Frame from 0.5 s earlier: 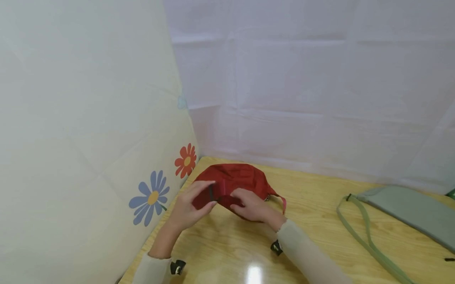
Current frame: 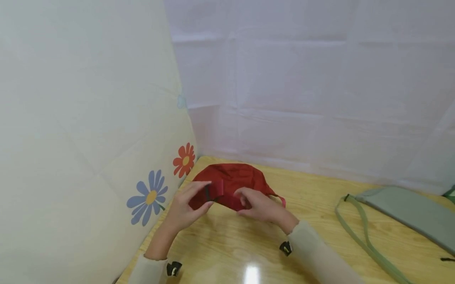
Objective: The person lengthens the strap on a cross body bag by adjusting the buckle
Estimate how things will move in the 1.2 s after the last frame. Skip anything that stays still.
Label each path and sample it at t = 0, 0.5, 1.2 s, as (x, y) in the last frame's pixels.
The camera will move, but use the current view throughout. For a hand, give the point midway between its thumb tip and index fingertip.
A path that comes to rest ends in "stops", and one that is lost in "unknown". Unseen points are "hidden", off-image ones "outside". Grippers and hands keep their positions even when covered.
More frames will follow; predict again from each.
right hand: (221, 203) (208, 201) (223, 199)

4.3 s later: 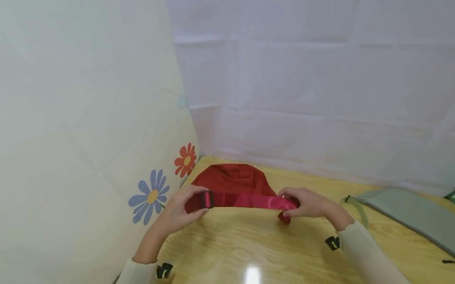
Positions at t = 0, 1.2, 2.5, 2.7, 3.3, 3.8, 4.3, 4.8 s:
left hand: (194, 199) (200, 212) (205, 229) (206, 233) (207, 241) (206, 244) (202, 236) (188, 205)
right hand: (264, 205) (272, 213) (271, 225) (271, 229) (272, 234) (272, 236) (253, 224) (231, 233)

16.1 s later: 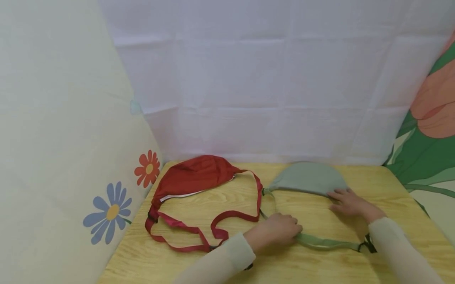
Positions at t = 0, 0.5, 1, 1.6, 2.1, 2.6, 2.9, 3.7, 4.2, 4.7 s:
left hand: (280, 235) (275, 233) (272, 230) (275, 231) (285, 236) (287, 234) (286, 220) (285, 199) (281, 195) (284, 193)
right hand: (314, 200) (313, 194) (321, 197) (331, 215) (330, 236) (333, 244) (332, 227) (334, 204) stops

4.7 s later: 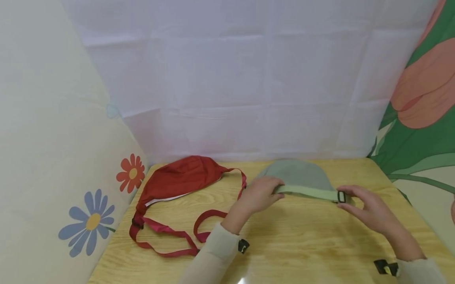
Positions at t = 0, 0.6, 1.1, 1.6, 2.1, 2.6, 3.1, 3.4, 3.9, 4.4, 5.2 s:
left hand: (271, 191) (296, 202) (301, 203) (298, 203) (295, 196) (299, 196) (298, 196) (298, 196) (300, 196) stops
right hand: (319, 196) (315, 199) (313, 196) (313, 195) (313, 193) (316, 195) (313, 195) (310, 194) stops

